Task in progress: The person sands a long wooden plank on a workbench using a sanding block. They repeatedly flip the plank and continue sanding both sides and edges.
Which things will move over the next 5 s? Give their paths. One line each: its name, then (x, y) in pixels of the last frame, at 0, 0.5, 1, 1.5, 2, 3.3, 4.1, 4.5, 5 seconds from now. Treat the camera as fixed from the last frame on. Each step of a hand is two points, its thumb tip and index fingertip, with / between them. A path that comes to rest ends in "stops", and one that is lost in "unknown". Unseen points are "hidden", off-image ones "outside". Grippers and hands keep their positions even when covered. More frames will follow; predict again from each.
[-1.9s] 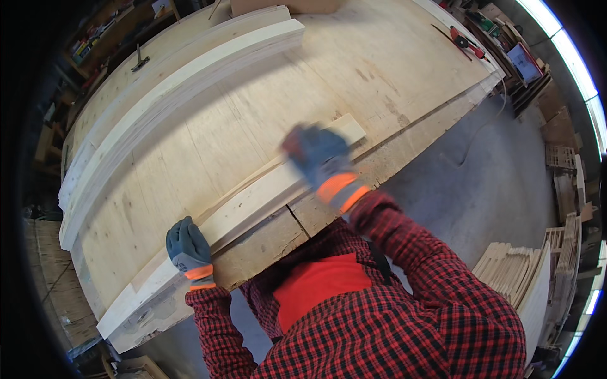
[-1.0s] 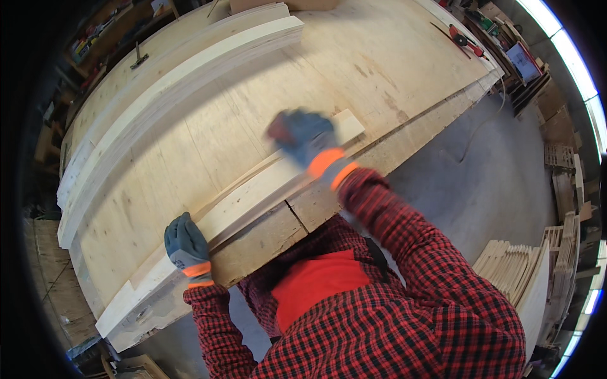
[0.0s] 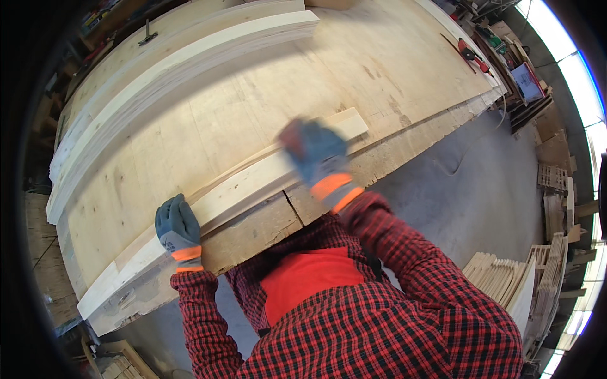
reddish-brown sanding block: (294, 138) (350, 102) (217, 183) (289, 125) (358, 102) (255, 158) (298, 116) (231, 182) (356, 107)
long pale wooden plank: (228, 191) (225, 192) (212, 207) (227, 195) (228, 193) (237, 186) (239, 186) (229, 193) (247, 180)
left hand: (181, 203)/(180, 197) (145, 225)/(146, 220) (145, 227)/(148, 224) (176, 201)/(178, 210) (137, 231)/(139, 227) (150, 214)/(152, 205) (135, 234)/(138, 231) (135, 233)/(138, 231) (176, 203)/(176, 206)
right hand: (289, 146)/(298, 131) (340, 105)/(356, 88) (219, 196)/(222, 180) (282, 135)/(296, 118) (344, 105)/(362, 92) (257, 170)/(257, 152) (294, 119)/(296, 114) (234, 192)/(234, 175) (349, 108)/(363, 99)

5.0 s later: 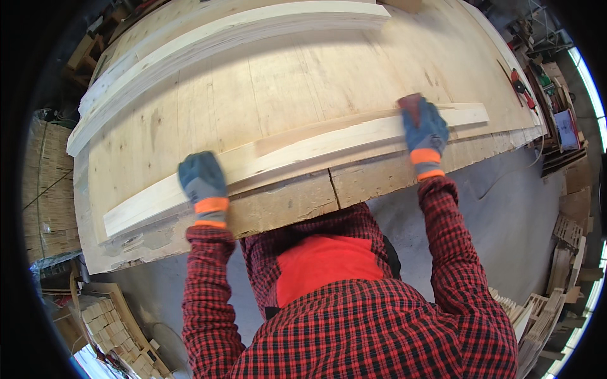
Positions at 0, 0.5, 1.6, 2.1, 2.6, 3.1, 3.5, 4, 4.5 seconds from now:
reddish-brown sanding block: (412, 108) (258, 155) (403, 99) (322, 103) (226, 149) (405, 110) (300, 139) (395, 104) (364, 116)
long pale wooden plank: (289, 152) (309, 143) (297, 148) (297, 147) (295, 146) (296, 148) (321, 136) (337, 136) (334, 139)
left hand: (211, 157)/(210, 160) (211, 151)/(211, 144) (168, 173)/(171, 172) (166, 173)/(171, 172) (166, 173)/(169, 174) (166, 172)/(170, 176) (186, 162)/(189, 168) (188, 174)/(188, 168) (188, 175)/(190, 170)
right hand: (406, 107)/(420, 102) (258, 174)/(266, 137) (393, 98)/(408, 96) (314, 108)/(320, 106) (227, 162)/(233, 136) (394, 111)/(417, 100) (296, 158)/(308, 124) (383, 103)/(396, 102) (356, 125)/(370, 109)

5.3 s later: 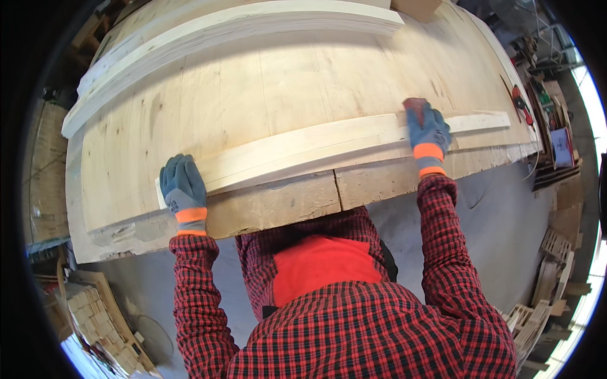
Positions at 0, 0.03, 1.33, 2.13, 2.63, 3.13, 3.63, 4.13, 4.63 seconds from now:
reddish-brown sanding block: (416, 110) (417, 109) (246, 153) (237, 152) (173, 186) (226, 185) (293, 155) (190, 165) (230, 146)
long pale wooden plank: (337, 135) (335, 136) (329, 139) (335, 141) (336, 142) (333, 142) (335, 140) (348, 137) (349, 136)
left hand: (188, 163)/(189, 159) (188, 163)/(189, 159) (242, 175)/(224, 134) (254, 161)/(235, 131) (187, 191)/(164, 163) (239, 198)/(214, 166) (330, 177)/(317, 131) (204, 172)/(188, 141) (238, 156)/(228, 126)
right hand: (390, 104)/(397, 101) (405, 102)/(415, 100) (340, 110)/(342, 99) (343, 119)/(343, 111) (343, 120)/(343, 112) (345, 120)/(343, 111) (348, 119)/(344, 110) (384, 119)/(386, 107) (389, 117)/(389, 105)

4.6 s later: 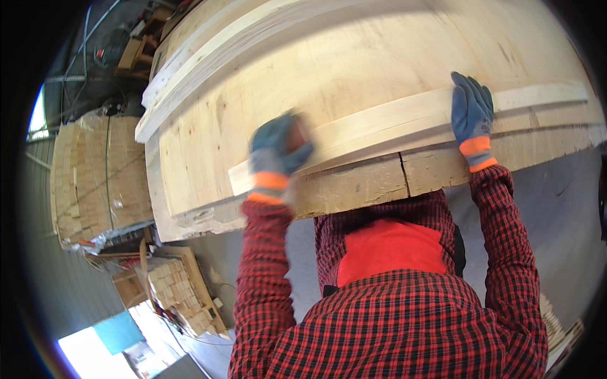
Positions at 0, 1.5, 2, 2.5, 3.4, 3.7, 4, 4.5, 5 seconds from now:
reddish-brown sanding block: (296, 134) (457, 85) (218, 154) (275, 98) stops
long pale wooden plank: (417, 114) (467, 113) (438, 112) (389, 125) (234, 171) (223, 99) (219, 59) (206, 41) (212, 43)
left hand: (304, 143)/(290, 116) (473, 101)/(454, 73) (231, 151)/(210, 142) (313, 143)/(324, 141) (213, 174)/(213, 160) (206, 105)/(206, 101) (197, 79)/(200, 80) (188, 76)/(183, 83) (228, 61)/(217, 36)
right hand: (456, 89)/(455, 76) (491, 94)/(491, 76) (459, 91)/(463, 72) (435, 122)/(429, 85) (439, 132)/(431, 92) (409, 82)/(396, 39) (352, 38)/(336, 5) outside (335, 5)/outside

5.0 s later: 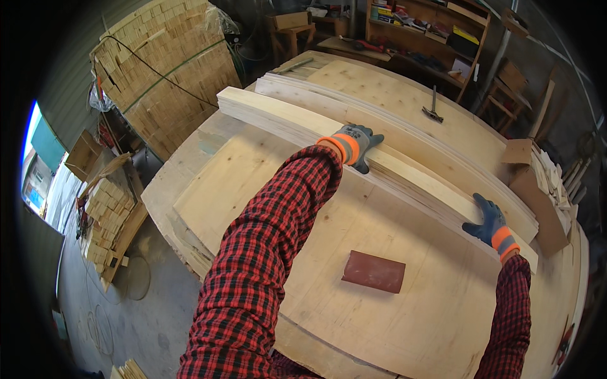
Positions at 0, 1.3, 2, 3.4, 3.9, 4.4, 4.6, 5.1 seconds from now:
long pale wooden plank: (381, 155) (395, 167) (442, 196) (420, 163) stops
long pale wooden plank: (400, 142) (400, 142) (400, 142) (418, 149) (443, 135) (593, 208) (553, 273) (352, 312)
left hand: (363, 170)/(378, 137) (356, 169)/(366, 139) (359, 164)/(377, 134) (345, 241)/(350, 225) (345, 239)/(350, 224) (422, 150)/(431, 158) (397, 179)/(436, 182) (270, 268)/(283, 273)
right hand: (466, 227)/(477, 196) (462, 227)/(475, 194) (543, 268)/(533, 254) (469, 182)/(475, 170) (494, 155)/(498, 152) unknown

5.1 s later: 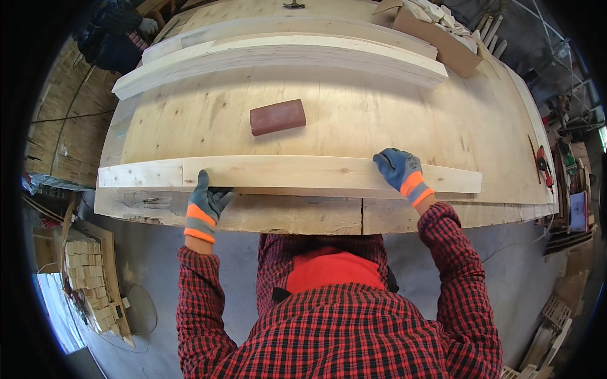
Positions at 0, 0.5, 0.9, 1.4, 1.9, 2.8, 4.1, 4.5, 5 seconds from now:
reddish-brown sanding block: (278, 117) (278, 117) (273, 119) (357, 167) (455, 179) (348, 168) (308, 163) (390, 161) (417, 173)
long pale wooden plank: (289, 172) (295, 177) (294, 178) (320, 178) (333, 178) (293, 174) (287, 174) (299, 176) (300, 175)
left hand: (201, 170)/(217, 173) (236, 166)/(230, 159) (267, 166)/(266, 157) (262, 163)/(262, 154) (271, 165)/(273, 157) (270, 163)/(272, 154) stops
right hand: (375, 157)/(380, 161) (365, 147)/(366, 147) (272, 133)/(270, 104) (344, 182)/(364, 155) (444, 180)/(464, 172) (337, 182)/(357, 157) (298, 177)/(310, 149) (378, 169)/(398, 153) (404, 179)/(426, 164)

